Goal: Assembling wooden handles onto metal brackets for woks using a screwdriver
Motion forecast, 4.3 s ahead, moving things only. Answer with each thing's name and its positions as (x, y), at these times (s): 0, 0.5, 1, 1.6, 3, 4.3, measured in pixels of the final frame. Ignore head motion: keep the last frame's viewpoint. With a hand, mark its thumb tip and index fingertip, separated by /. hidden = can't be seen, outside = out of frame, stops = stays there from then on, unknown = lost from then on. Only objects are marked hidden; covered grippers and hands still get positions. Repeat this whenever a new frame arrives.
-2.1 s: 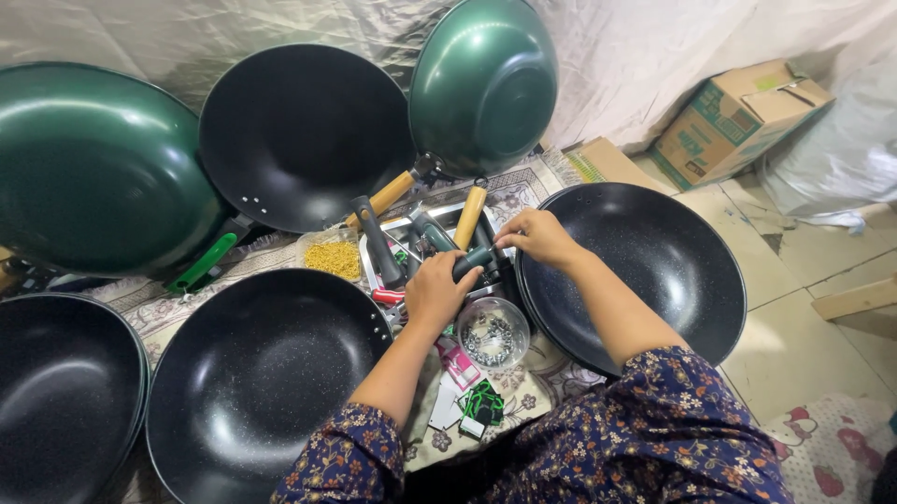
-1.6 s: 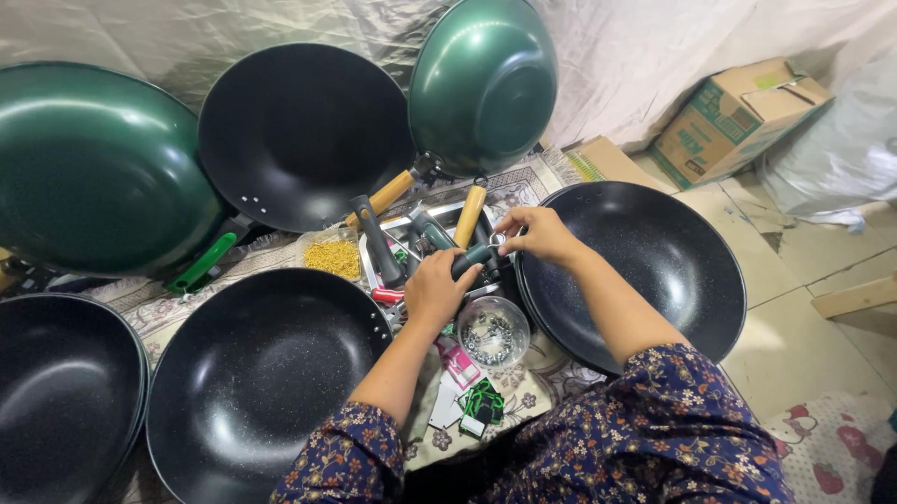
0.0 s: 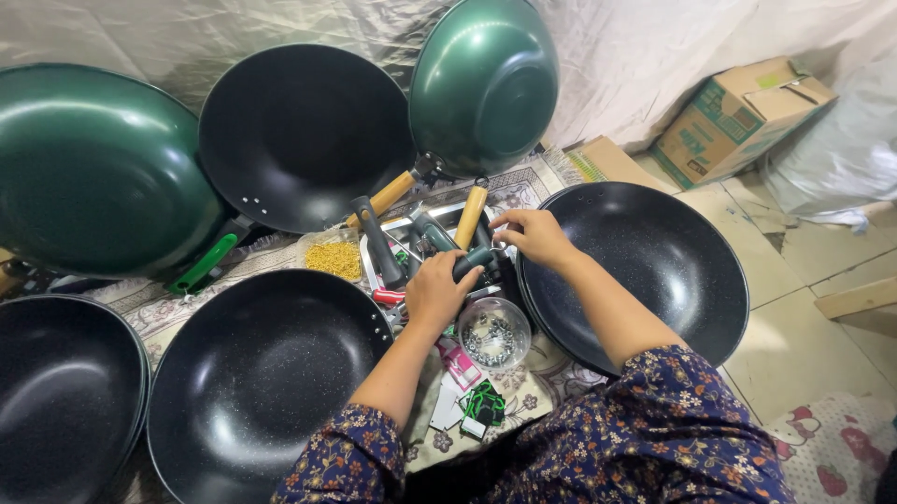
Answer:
right hand: (495, 238)/(493, 229) (498, 263)/(492, 238) (498, 261)/(494, 237) (497, 262)/(491, 239) (495, 248)/(494, 242) (497, 239)/(499, 237)

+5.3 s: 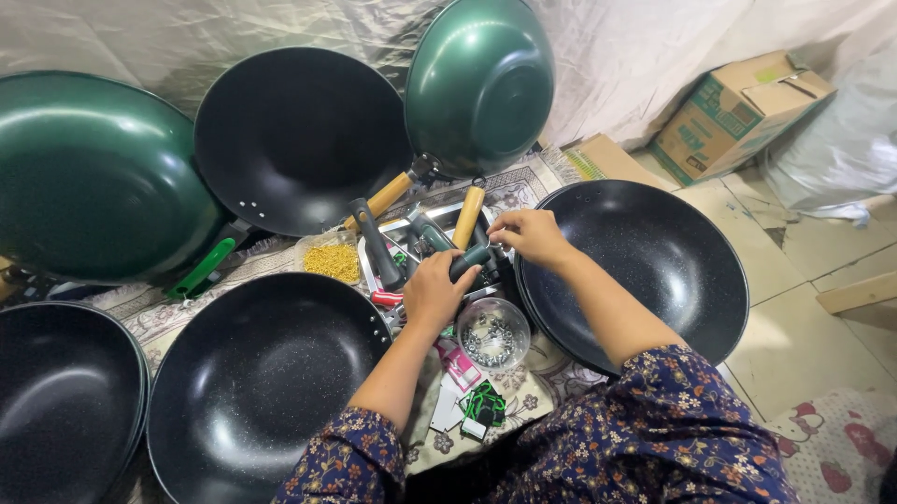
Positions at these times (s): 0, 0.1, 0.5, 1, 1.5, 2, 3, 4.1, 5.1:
right hand: (493, 239)/(493, 238) (493, 251)/(492, 237) (496, 252)/(493, 242) (492, 235)/(492, 227) (506, 256)/(485, 239) (499, 252)/(489, 233) (495, 248)/(491, 232) (492, 242)/(494, 242) (495, 239)/(496, 239)

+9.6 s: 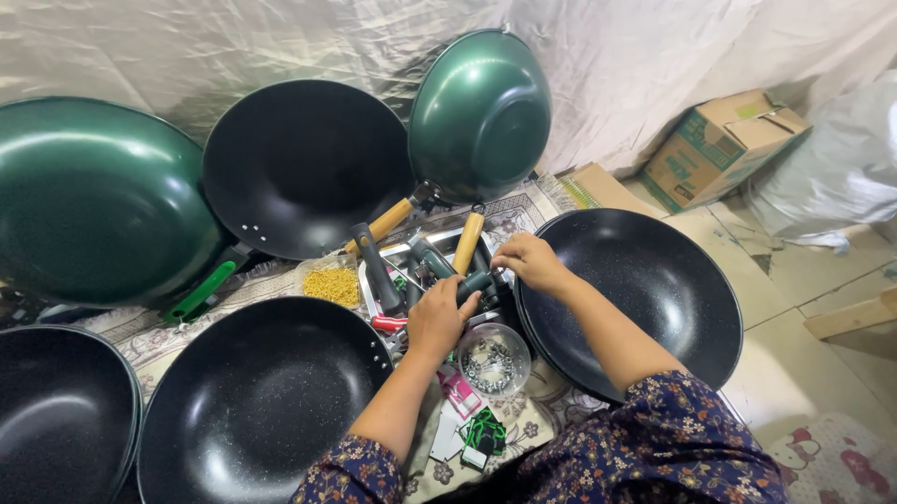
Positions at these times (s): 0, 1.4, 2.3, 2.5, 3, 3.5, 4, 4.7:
right hand: (495, 261)/(495, 263) (496, 258)/(495, 249) (509, 266)/(498, 259) (502, 267)/(500, 260) (500, 266)/(497, 260) (497, 266)/(497, 262) (505, 272)/(498, 264) (500, 280)/(499, 265)

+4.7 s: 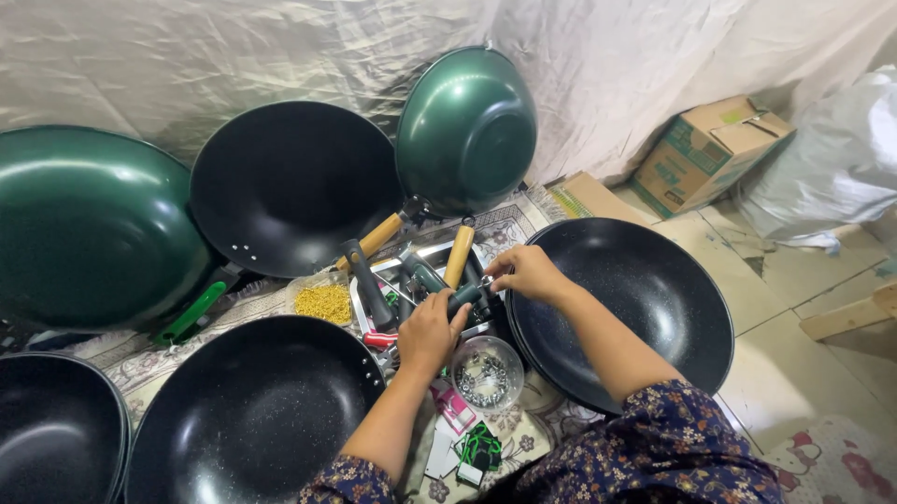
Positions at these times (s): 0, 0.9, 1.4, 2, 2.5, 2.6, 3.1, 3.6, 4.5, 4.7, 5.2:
right hand: (491, 291)/(490, 276) (485, 273)/(484, 272) (488, 276)/(487, 274) (485, 272)/(484, 271) (485, 276)/(486, 269) (486, 285)/(487, 268) (481, 275)/(482, 273) (480, 272)/(481, 275) (482, 280)/(482, 279) (481, 277)/(483, 271) (477, 270)/(479, 268)

